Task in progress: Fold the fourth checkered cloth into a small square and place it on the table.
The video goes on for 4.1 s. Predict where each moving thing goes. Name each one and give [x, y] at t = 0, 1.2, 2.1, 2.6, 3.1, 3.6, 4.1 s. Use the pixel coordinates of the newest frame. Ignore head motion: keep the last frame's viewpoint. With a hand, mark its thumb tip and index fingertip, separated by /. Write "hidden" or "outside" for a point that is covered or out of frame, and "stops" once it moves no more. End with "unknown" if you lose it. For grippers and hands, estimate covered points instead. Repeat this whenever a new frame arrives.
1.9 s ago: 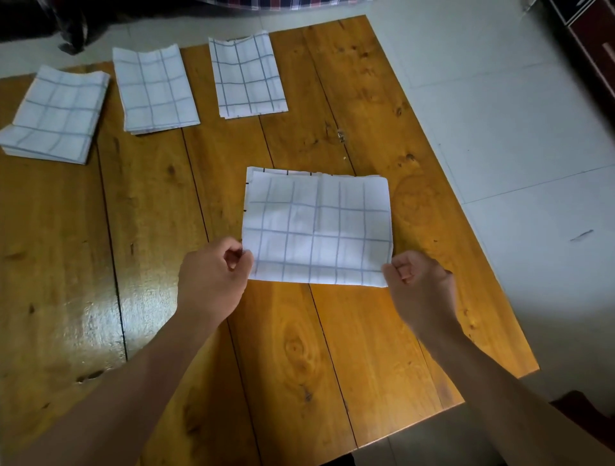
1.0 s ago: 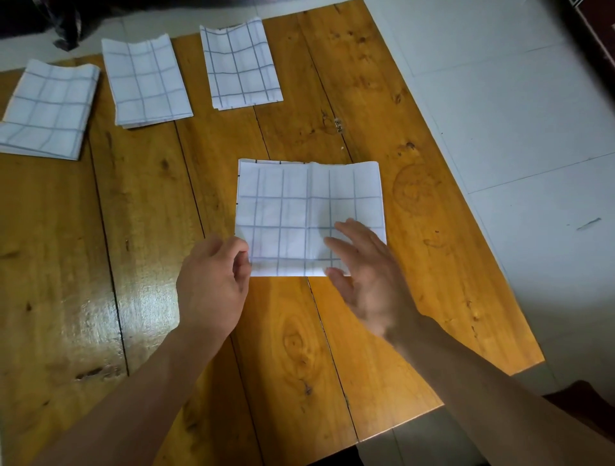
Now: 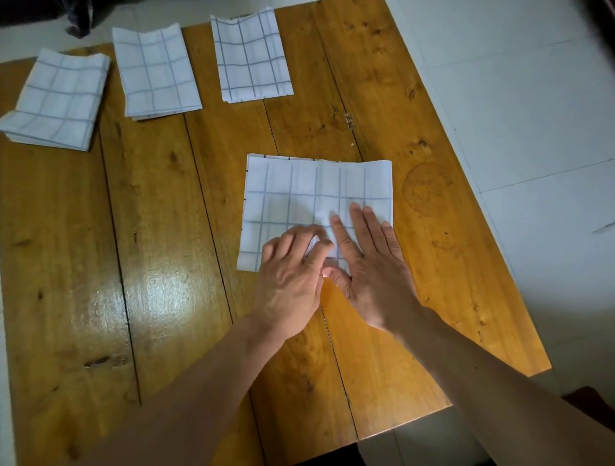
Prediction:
white checkered cloth: [316, 215] [318, 217] [317, 217] [319, 215] [305, 218] [312, 247] [310, 276]
left hand: [318, 269]/[326, 248] [238, 270]/[265, 246] [253, 281]/[284, 242] [258, 252]/[272, 242] [283, 262]/[289, 240] [243, 291]/[242, 284] [259, 334]/[265, 305]
right hand: [326, 263]/[339, 215] [344, 263]/[385, 175] [326, 291]/[331, 229] [326, 291]/[332, 229] [324, 271]/[314, 254] [345, 283]/[334, 268] [354, 302]/[353, 283]

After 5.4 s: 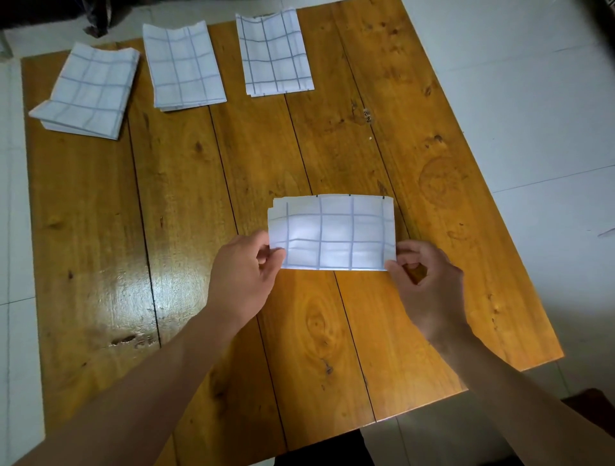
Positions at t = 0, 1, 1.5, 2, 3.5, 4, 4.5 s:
left hand: [278, 249]/[266, 263] [279, 247]/[283, 231] [292, 253]/[279, 233] [286, 262]/[304, 240] [311, 271]/[306, 233] [284, 248]/[294, 241] unknown
right hand: [389, 259]/[394, 244] [390, 253]/[380, 239] [371, 243]/[394, 202] [341, 244]/[338, 209] [366, 260]/[371, 224] [376, 256]/[371, 230] unknown

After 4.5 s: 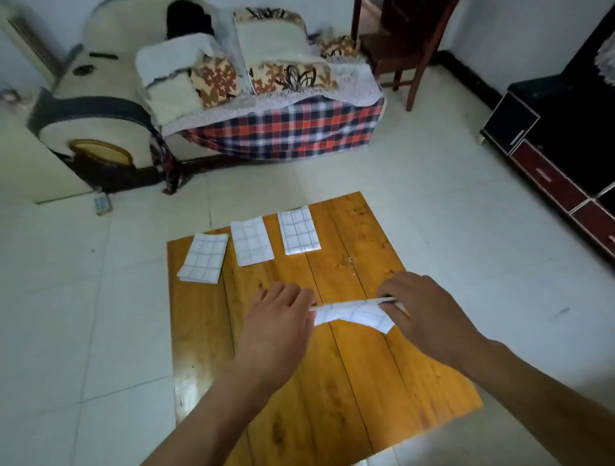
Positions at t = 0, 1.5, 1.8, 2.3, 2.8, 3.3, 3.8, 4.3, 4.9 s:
white checkered cloth: [352, 311] outside outside outside [544, 44] [464, 52] [394, 74] [365, 135] [342, 209]
left hand: [311, 319]/[311, 310] outside outside outside [520, 43]/[532, 38] [447, 64]/[457, 57] [383, 97]/[390, 91] [366, 158]/[370, 152] [338, 230]/[335, 232]
right hand: [383, 310]/[380, 306] outside outside outside [543, 42]/[542, 40] [452, 46]/[454, 45] [380, 61]/[383, 58] [344, 126]/[347, 121] [327, 196]/[325, 196]

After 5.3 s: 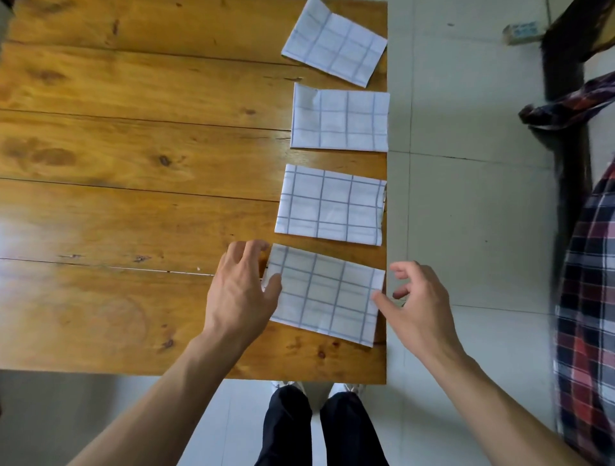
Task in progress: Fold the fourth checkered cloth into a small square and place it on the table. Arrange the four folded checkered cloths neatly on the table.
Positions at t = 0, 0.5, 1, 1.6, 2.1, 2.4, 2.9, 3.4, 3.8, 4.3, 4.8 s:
left hand: [278, 272]/[266, 244] [284, 291]/[275, 267] [282, 262]/[266, 243] [303, 251]/[272, 246] [356, 272]/[313, 263] [357, 263]/[311, 263] [373, 260]/[324, 269] [374, 259]/[320, 271] [375, 258]/[321, 272] [365, 211]/[322, 217] [361, 171]/[320, 176]
right hand: [374, 292]/[390, 267] [362, 285]/[375, 261] [351, 224]/[346, 211] [336, 196]/[320, 192] [380, 250]/[326, 229] [375, 240]/[325, 223] [369, 238]/[320, 223] [370, 232]/[320, 223] [367, 231]/[316, 222] [367, 165]/[321, 153] [381, 137]/[332, 130]

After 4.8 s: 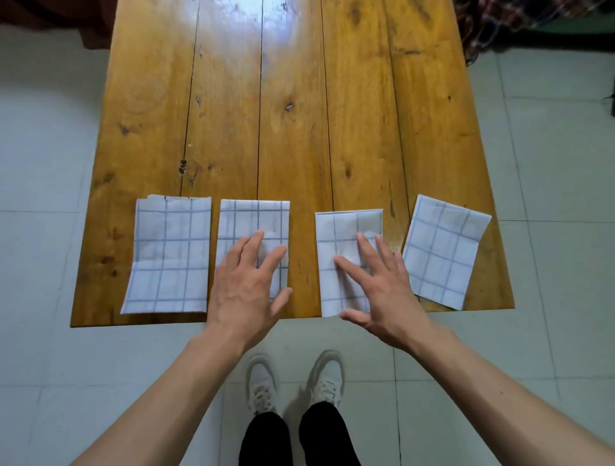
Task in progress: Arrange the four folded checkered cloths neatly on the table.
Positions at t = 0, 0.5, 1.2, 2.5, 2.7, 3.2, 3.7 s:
white cloth with pale checks: [352, 262] [338, 254] [329, 252] stops
white checkered cloth with curled corner: [444, 252] [444, 252] [444, 252] [436, 250] [432, 250] [406, 252] [404, 252]
left hand: [292, 286]/[281, 242] [289, 287]/[277, 241] [289, 297]/[274, 242] [360, 285]/[351, 240] [360, 286]/[349, 240] [365, 298]/[351, 244] [372, 276]/[354, 229]
right hand: [338, 309]/[336, 252] [322, 299]/[322, 243] [314, 297]/[311, 242] [405, 289]/[428, 241] [402, 286]/[420, 239] [386, 293]/[392, 242] [385, 295]/[390, 243]

